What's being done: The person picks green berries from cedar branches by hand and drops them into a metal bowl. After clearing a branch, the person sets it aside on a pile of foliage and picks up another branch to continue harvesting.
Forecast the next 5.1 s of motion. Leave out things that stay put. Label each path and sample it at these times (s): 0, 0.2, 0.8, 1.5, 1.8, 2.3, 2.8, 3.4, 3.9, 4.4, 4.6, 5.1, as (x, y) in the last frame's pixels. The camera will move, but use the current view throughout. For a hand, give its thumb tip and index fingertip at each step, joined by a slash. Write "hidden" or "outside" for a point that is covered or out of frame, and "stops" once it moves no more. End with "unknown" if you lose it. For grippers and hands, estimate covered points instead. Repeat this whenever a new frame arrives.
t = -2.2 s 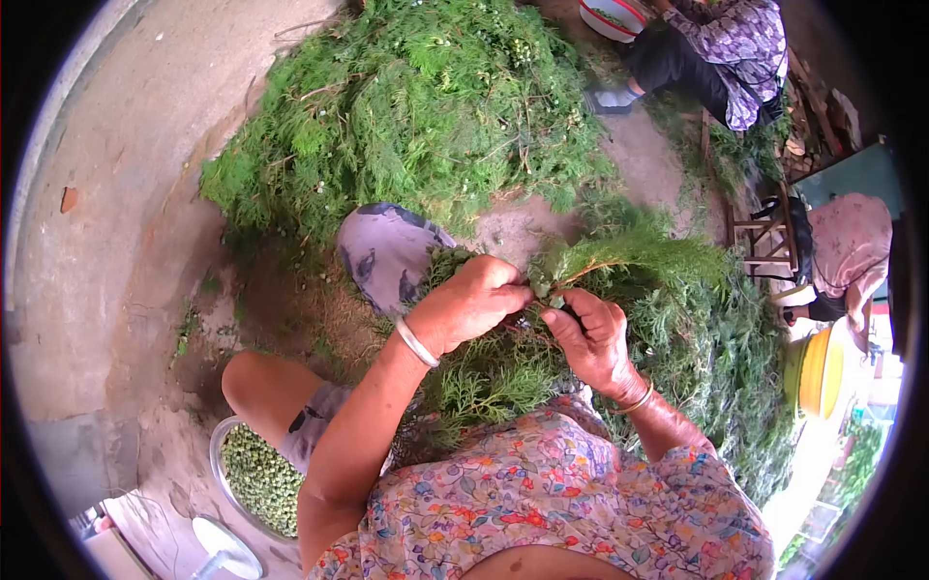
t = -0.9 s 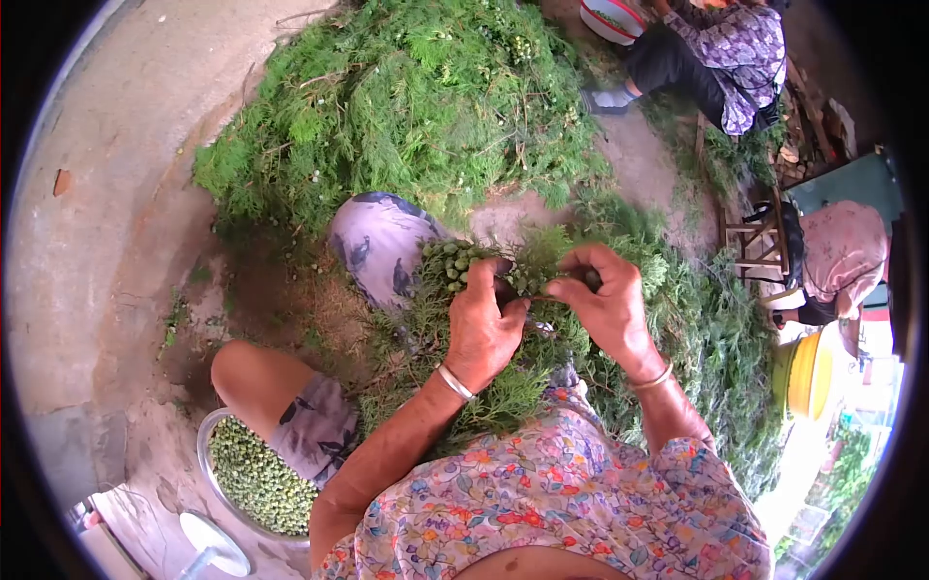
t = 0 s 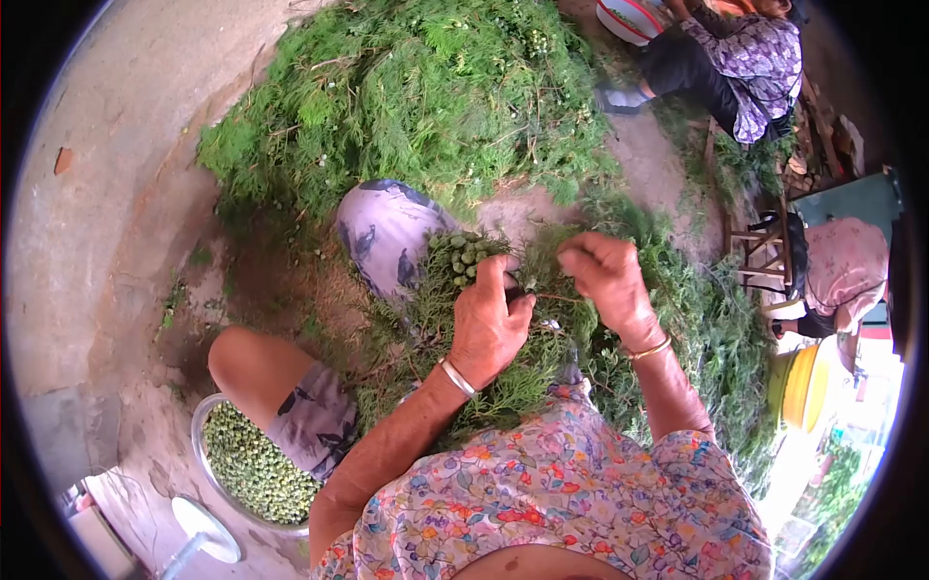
handful of green cedar berries: hidden (607, 238) (598, 252) (588, 267) hidden hidden hidden (601, 275) (612, 264) (622, 254) (626, 255) (617, 253)
left hand: (527, 298)/(510, 265) (532, 300)/(517, 263) (525, 295)/(511, 259) (526, 300)/(512, 263) (529, 305)/(517, 269) (529, 308)/(520, 275) stops
right hand: (568, 255)/(566, 258) (622, 218)/(615, 224) (536, 287)/(536, 272) (596, 250)/(582, 252) (581, 280)/(573, 261) (563, 295)/(542, 276) (557, 302)/(557, 279) (594, 246)/(584, 250) (570, 308)/(573, 301) (616, 231)/(616, 234) (617, 229)/(618, 234) (547, 270)/(553, 259)

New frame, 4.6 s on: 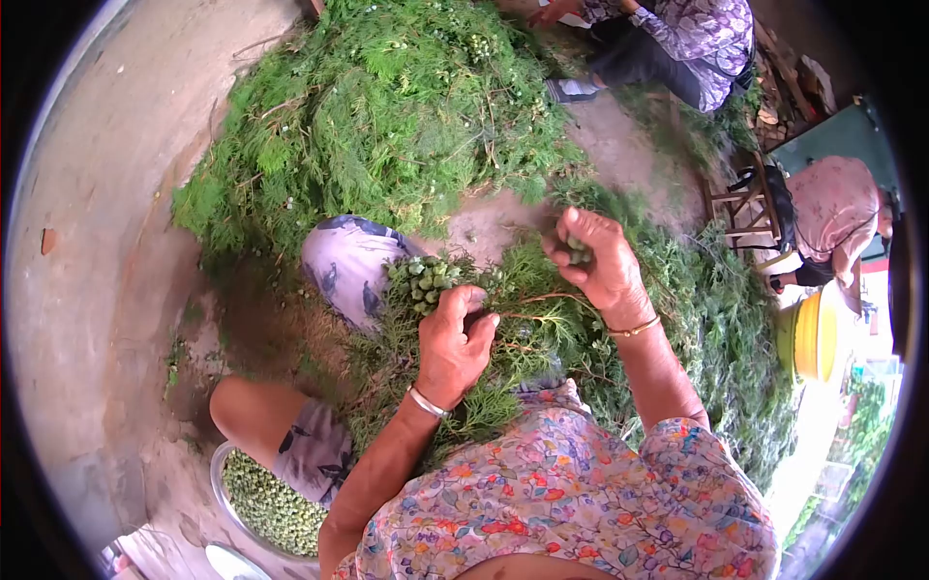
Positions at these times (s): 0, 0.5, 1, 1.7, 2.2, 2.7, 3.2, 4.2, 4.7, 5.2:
handful of green cedar berries: (578, 251) (568, 251) (558, 251) hidden hidden (565, 230) hidden hidden hidden hidden
left hand: (493, 316)/(477, 293) (491, 317)/(475, 296) (492, 315)/(474, 293) (494, 319)/(477, 296) (492, 319)/(477, 296) (485, 312)/(459, 286) (491, 319)/(469, 292) stops
right hand: (564, 227)/(566, 231) (501, 280)/(507, 267) (543, 224)/(537, 237) (522, 287)/(538, 288) (526, 279)/(536, 271) (553, 202)/(549, 203) (515, 301)/(537, 303) (508, 312)/(518, 279) (516, 266)/(527, 254) (523, 285)/(545, 266)

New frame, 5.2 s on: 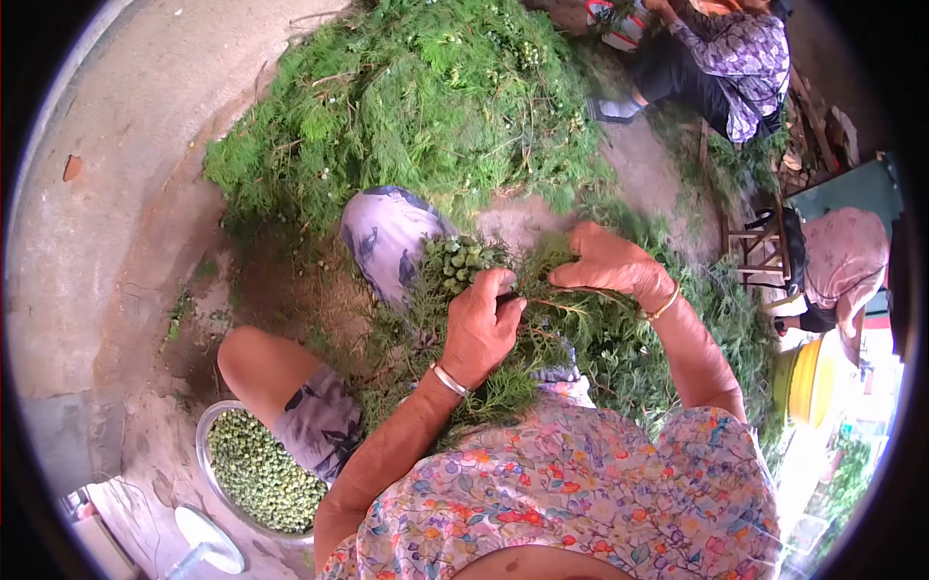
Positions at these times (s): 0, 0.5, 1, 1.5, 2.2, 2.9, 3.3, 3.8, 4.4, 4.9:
cedar branch with green berries: (521, 307) (516, 298) (496, 266) (488, 334) (488, 334) (488, 334) (488, 334) (490, 325) (305, 249) (262, 203)
handful of green cedar berries: hidden (649, 187) (668, 266) (502, 259) (282, 420) (221, 487) hidden hidden hidden hidden
left hand: (522, 302)/(507, 275) (505, 288)/(495, 264) (484, 271)/(479, 251) (432, 256)/(470, 240) (289, 392)/(295, 342) (202, 490)/(204, 473) (199, 447)/(194, 441) (442, 330)/(419, 325) (257, 300)/(244, 320) (216, 244)/(204, 244)
right hand: (559, 274)/(579, 262) (646, 163)/(639, 175) (677, 237)/(665, 244) (522, 226)/(514, 249) (276, 493)/(221, 370) (439, 208)/(425, 202) (498, 258)/(492, 256) (499, 293)/(500, 281) (265, 257)/(260, 214) (187, 224)/(192, 227)

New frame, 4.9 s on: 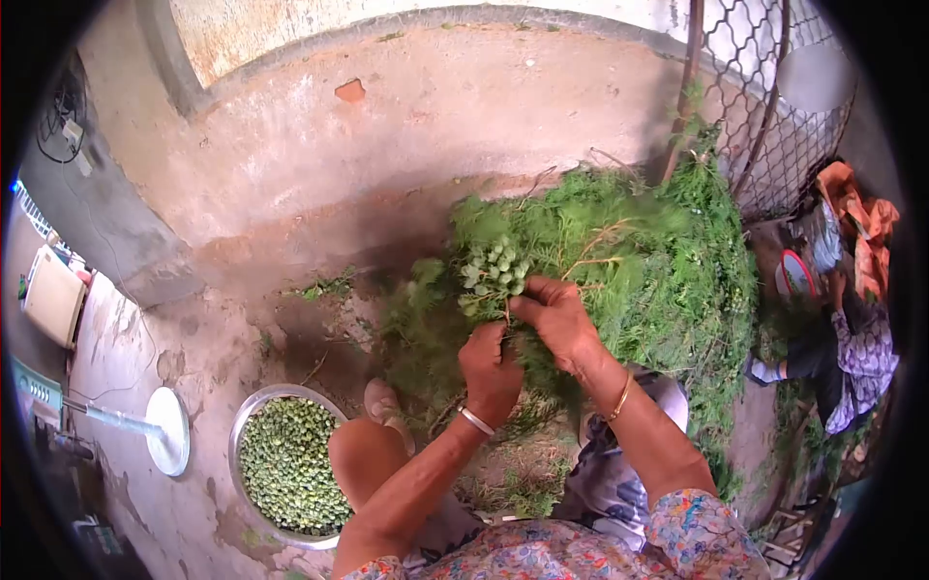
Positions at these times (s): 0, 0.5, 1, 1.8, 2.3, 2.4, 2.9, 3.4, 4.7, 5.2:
cedar branch with green berries: (523, 307) (524, 317) (531, 317) (545, 321) (537, 326) (534, 327) (534, 331) (550, 329) (555, 328) (541, 330)
handful of green cedar berries: hidden hidden hidden (450, 295) (467, 305) (467, 306) (469, 313) (470, 319) (466, 305) (464, 309)
left hand: (514, 337)/(506, 330) (489, 315)/(489, 303) (484, 285)/(495, 290) (441, 279)/(453, 284) (488, 302)/(486, 296) (500, 309)/(488, 296) (492, 311)/(486, 301) (466, 288)/(478, 301) (493, 303)/(492, 302) (481, 309)/(480, 308)
right hand: (508, 303)/(509, 309) (515, 294)/(527, 300) (521, 303)/(522, 306) (542, 315)/(553, 319) (527, 332)/(527, 332) (522, 333)/(521, 334) (524, 331)/(525, 333) (544, 336)/(560, 335) (546, 334)/(564, 333) (532, 343)/(548, 338)

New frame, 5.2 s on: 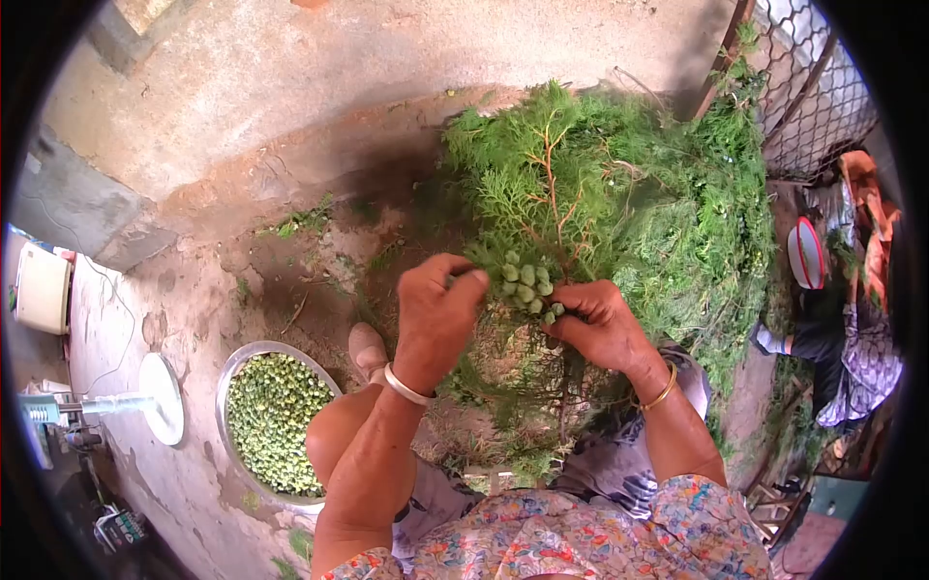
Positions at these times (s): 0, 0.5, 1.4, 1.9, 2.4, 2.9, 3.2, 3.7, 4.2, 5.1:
cedar branch with green berries: (552, 283) (559, 277) (548, 280) (559, 277) (568, 284) (574, 278) (566, 274) (553, 265) (557, 268) (550, 274)
handful of green cedar berries: (461, 286) (457, 291) (476, 280) (386, 248) (227, 310) hidden hidden hidden hidden hidden
left hand: (484, 280)/(482, 276) (450, 248)/(469, 253) (515, 272)/(508, 268) (365, 213)/(393, 211) (209, 285)/(219, 282) (210, 408)/(201, 401) (226, 406)/(211, 395) (535, 318)/(516, 273) (533, 293)/(520, 278) (514, 306)/(519, 296)
right hand: (551, 326)/(573, 323) (555, 323)/(571, 321) (545, 328)/(552, 328) (562, 319)/(577, 326) (561, 316)/(586, 325) (557, 316)/(579, 324) (552, 313)/(568, 318) (539, 314)/(549, 317) (542, 312)/(550, 318) (548, 323)/(563, 332)

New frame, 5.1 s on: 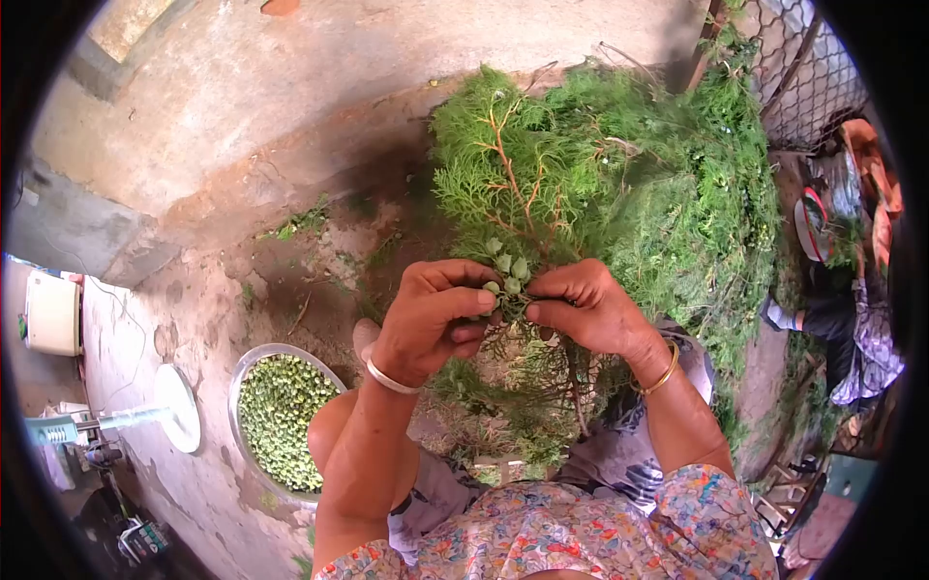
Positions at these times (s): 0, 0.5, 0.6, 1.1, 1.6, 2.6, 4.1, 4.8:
cedar branch with green berries: (528, 261) (553, 249) (555, 248) (536, 254) (533, 255) (545, 250) (542, 243) (525, 253)
handful of green cedar berries: hidden (382, 249) (412, 263) hidden hidden (440, 301) (394, 265) hidden
left hand: (490, 297)/(497, 286) (374, 236)/(395, 229) (412, 247)/(427, 232) (487, 271)/(494, 262) (489, 285)/(494, 263) (453, 262)/(458, 262) (390, 240)/(393, 222) (467, 279)/(463, 274)
right hand: (530, 313)/(547, 320) (548, 295)/(578, 303) (550, 298)/(580, 303) (534, 313)/(562, 317) (534, 307)/(560, 311) (537, 308)/(559, 309) (533, 315)/(552, 316) (526, 323)/(537, 323)

